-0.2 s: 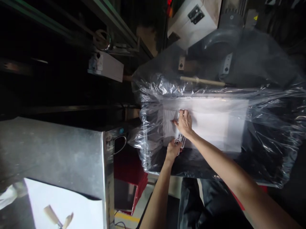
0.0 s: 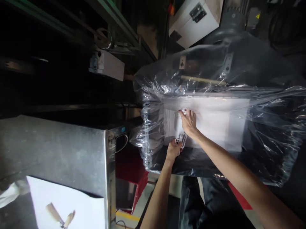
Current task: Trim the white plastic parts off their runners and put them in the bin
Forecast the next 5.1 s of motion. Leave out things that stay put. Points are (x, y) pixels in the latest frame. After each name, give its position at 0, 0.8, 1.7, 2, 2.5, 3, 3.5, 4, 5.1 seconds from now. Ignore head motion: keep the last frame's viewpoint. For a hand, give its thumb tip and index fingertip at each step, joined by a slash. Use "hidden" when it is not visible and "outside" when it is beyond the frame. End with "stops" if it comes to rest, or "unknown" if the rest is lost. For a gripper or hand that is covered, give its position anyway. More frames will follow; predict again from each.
white plastic part: (183, 139) (181, 139) (185, 130) (184, 127) (180, 125) (178, 129) hidden hidden hidden
white plastic part: (178, 141) (177, 140) (170, 142) (173, 141) (175, 142) (177, 143) (181, 140) (184, 137) (179, 138)
left hand: (182, 140)/(181, 141) (182, 139)/(181, 141) (172, 135)/(173, 137) (175, 137)/(174, 138) unknown
right hand: (183, 118)/(180, 112) (179, 116)/(174, 108) (188, 131)/(188, 129) (184, 127)/(182, 122) (180, 128)/(178, 122) (177, 134)/(174, 127) (184, 139)/(181, 137) (187, 138)/(185, 132) (177, 135)/(179, 133)

